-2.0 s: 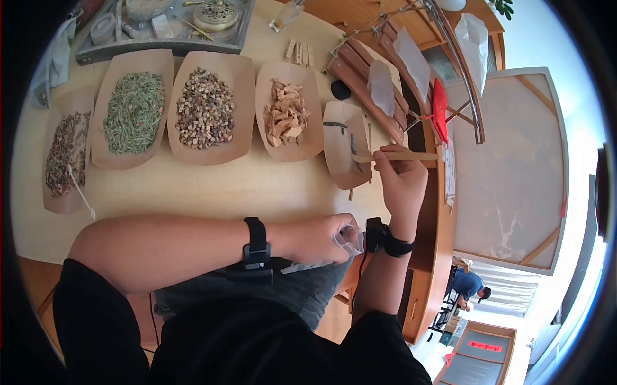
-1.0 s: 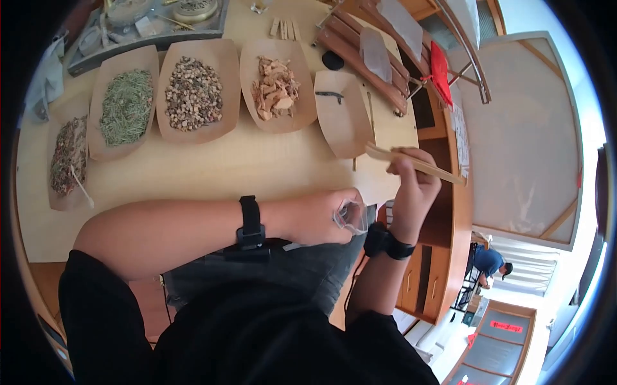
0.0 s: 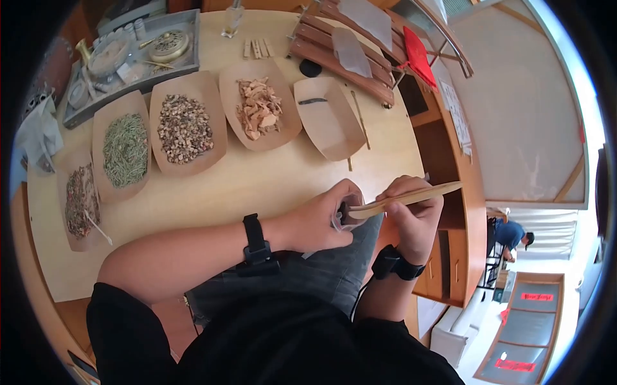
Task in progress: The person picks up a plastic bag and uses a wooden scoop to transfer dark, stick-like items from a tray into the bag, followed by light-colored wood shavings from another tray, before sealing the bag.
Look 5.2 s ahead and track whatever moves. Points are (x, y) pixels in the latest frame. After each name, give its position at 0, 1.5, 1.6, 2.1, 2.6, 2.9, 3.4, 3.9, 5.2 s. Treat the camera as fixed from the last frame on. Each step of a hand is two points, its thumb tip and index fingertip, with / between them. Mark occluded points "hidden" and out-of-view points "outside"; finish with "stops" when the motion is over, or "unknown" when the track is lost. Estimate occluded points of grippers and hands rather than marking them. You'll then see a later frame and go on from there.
wooden tongs: (405, 199) (392, 115) (366, 85) (331, 79) (358, 99) (357, 96) (314, 82) (325, 100) (373, 229)
left hand: (350, 236)/(359, 207) (349, 246)/(358, 227) (349, 244)/(359, 225) (349, 234)/(357, 215) (351, 235)/(360, 215) (350, 234)/(359, 215) (351, 235)/(356, 218) (351, 238)/(361, 222) (346, 249)/(372, 214)
right hand: (393, 204)/(397, 194) (361, 122)/(363, 104) (345, 101)/(349, 83) (320, 96)/(323, 85) (344, 100)/(350, 86) (356, 98)/(362, 86) (330, 77)/(330, 67) (341, 102)/(347, 98) (348, 241)/(345, 219)

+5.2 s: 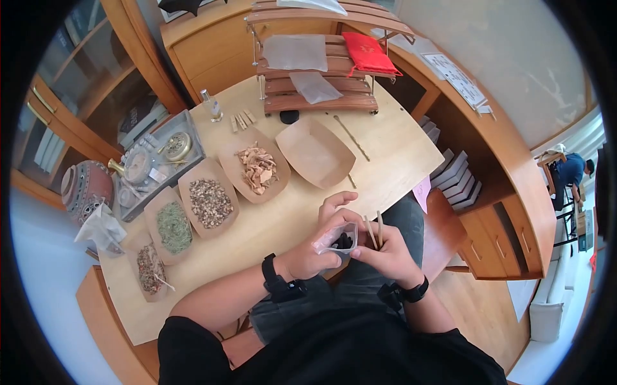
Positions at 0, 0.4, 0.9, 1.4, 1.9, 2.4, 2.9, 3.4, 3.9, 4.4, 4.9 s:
wooden tongs: (376, 236) (397, 222) (418, 223) (420, 205) (399, 194) (399, 210) (405, 207) (380, 223) (392, 227) (414, 230) (415, 226)
small translucent plastic bag: (340, 240) (351, 233) (367, 224) (345, 205) (336, 195) (335, 211) (338, 208) (329, 218) (347, 216) (353, 224) (337, 229)
left hand: (341, 261)/(360, 223) (343, 223)/(347, 213) (340, 213)/(342, 203) (322, 198)/(323, 193) (315, 185)/(311, 177) (316, 192)/(312, 177) (315, 205)/(309, 201) (316, 222)/(306, 219) (327, 219)/(314, 211) (330, 229)/(320, 225) (333, 234)/(325, 227)
right hand: (351, 253)/(347, 234) (363, 227)/(370, 229) (386, 217)/(383, 219) (382, 208)/(383, 189) (371, 190)/(373, 190) (372, 205)/(375, 202) (374, 207)/(381, 199) (351, 221)/(350, 212) (358, 216)/(359, 209) (366, 223)/(371, 216) (363, 229)/(374, 221)

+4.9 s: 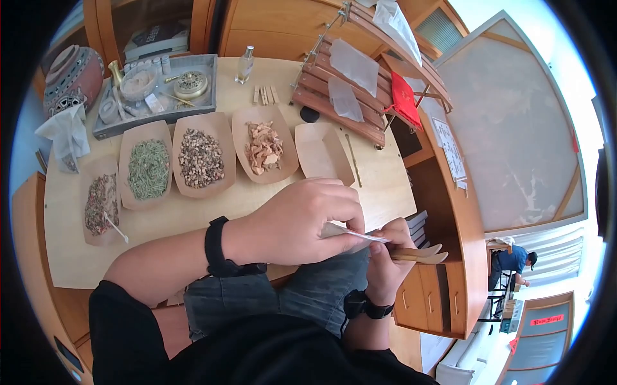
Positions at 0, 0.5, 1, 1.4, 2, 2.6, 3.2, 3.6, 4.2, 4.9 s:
wooden tongs: (411, 254) (416, 252) (424, 248) (422, 245) (413, 246) (411, 247) (414, 254) (421, 252) (393, 141) (359, 129)
small translucent plastic bag: (349, 237) (353, 240) (358, 230) (356, 223) (345, 217) (351, 221) (357, 235) (362, 237) (347, 179) (322, 151)
left hand: (354, 240)/(352, 231) (358, 234)/(353, 228) (359, 217)/(357, 211) (358, 220)/(357, 213) (355, 223)/(354, 216) (359, 227)/(354, 219) (358, 229)/(354, 225) (360, 232)/(358, 225) (337, 217)/(340, 221) (338, 225)/(338, 226)
right hand: (366, 244)/(375, 240) (379, 242)/(382, 239) (387, 230)/(389, 230) (373, 228)/(377, 228) (362, 225)/(368, 224) (370, 227)/(375, 228) (361, 233)/(370, 229) (385, 242)/(384, 239) (368, 145)/(365, 152) (356, 130)/(358, 119)

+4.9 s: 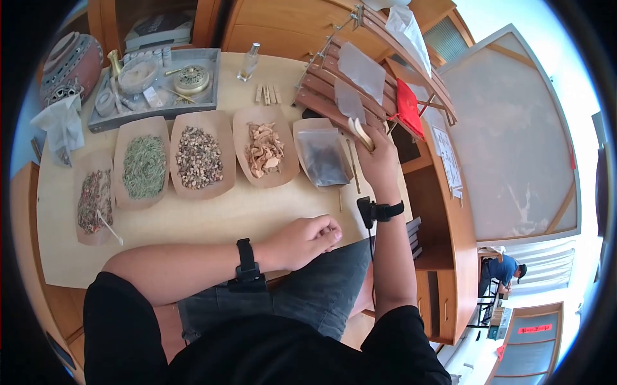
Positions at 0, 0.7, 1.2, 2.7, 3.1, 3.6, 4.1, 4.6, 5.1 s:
wooden tongs: (362, 137) (355, 136) (369, 277) (353, 291) (354, 287) (378, 273) (383, 274) (382, 251) (317, 146)
small translucent plastic bag: (349, 101) (352, 106) (360, 243) (328, 279) (336, 268) (343, 270) (349, 267) (334, 252) (329, 267)
left hand: (338, 233)/(337, 234) (333, 229)/(334, 235) (345, 289)/(356, 203) (331, 292)/(345, 249) (336, 287)/(347, 246) (333, 283)/(351, 245) (331, 289)/(357, 253) (331, 282)/(348, 241) (321, 288)/(344, 253)
right hand: (359, 137)/(363, 126) (366, 141)/(360, 118) (372, 270)/(361, 258) (353, 297)/(359, 278) (357, 300)/(359, 283) (377, 275)/(386, 276) (387, 281)/(384, 269) (390, 256)/(395, 251) (335, 152)/(329, 141)

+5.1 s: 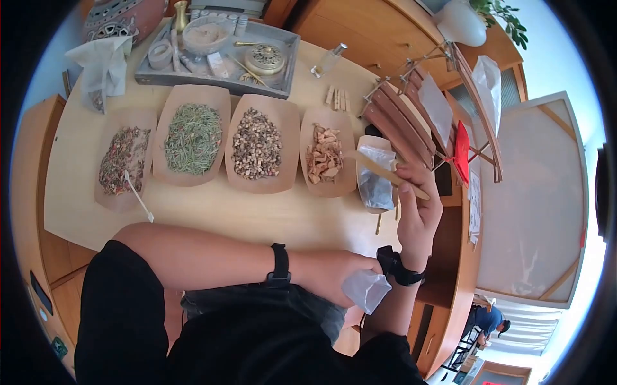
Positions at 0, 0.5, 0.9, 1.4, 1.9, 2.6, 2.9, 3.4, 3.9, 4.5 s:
wooden tongs: (388, 174) (369, 165) (378, 164) (374, 168) (411, 187) (379, 278) (388, 270) (367, 198) (359, 196) (365, 181)
small translucent plastic bag: (365, 290) (365, 289) (366, 287) (364, 288) (367, 276) (319, 264) (320, 261) (321, 269) stops
left hand: (349, 306)/(377, 278) (351, 305)/(379, 275) (350, 304)/(378, 273) (348, 303)/(378, 275) (358, 302)/(378, 275) (318, 295)/(343, 250) (317, 294)/(338, 246) (306, 293)/(334, 261) stops
right hand: (403, 185)/(401, 173) (368, 167)/(372, 154) (378, 165)/(379, 155) (373, 165)/(375, 151) (405, 179)/(409, 169) (383, 292)/(392, 285) (402, 283)/(397, 271) (361, 199)/(368, 190) (355, 200)/(363, 188) (348, 180)/(357, 167)

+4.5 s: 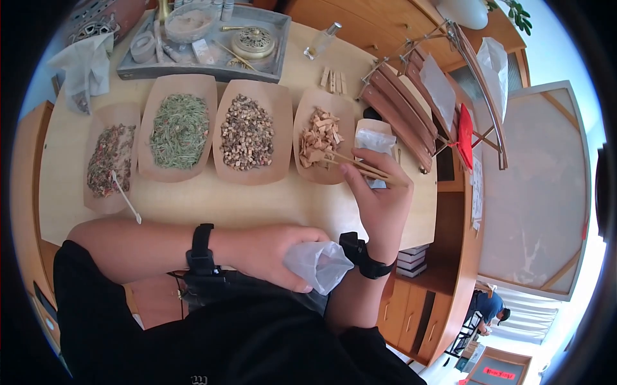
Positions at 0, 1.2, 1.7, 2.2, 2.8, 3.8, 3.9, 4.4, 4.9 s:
wooden tongs: (364, 168) (408, 256) (411, 248) (357, 166) (351, 167) (364, 175) (378, 178) (381, 243) (376, 159)
small translucent plastic bag: (318, 265) (318, 246) (318, 255) (318, 264) (319, 263) (319, 257) (319, 250) (316, 244) (318, 245)
light wood shavings: (317, 156) (352, 256) hidden hidden hidden hidden hidden hidden hidden
left hand: (305, 290)/(331, 255) (310, 281)/(334, 240) (307, 286)/(333, 247) (303, 290)/(329, 256) (305, 290)/(329, 256) (308, 286)/(329, 253) (312, 281)/(332, 248) (310, 275)/(333, 234) (310, 277)/(330, 238)
right hand: (346, 169)/(356, 153) (410, 266)/(412, 243) (403, 261)/(408, 239) (331, 159)/(340, 149) (331, 153)/(342, 151) (344, 167)/(352, 163) (360, 169)/(368, 166) (366, 264)/(375, 241) (365, 157)/(367, 149)

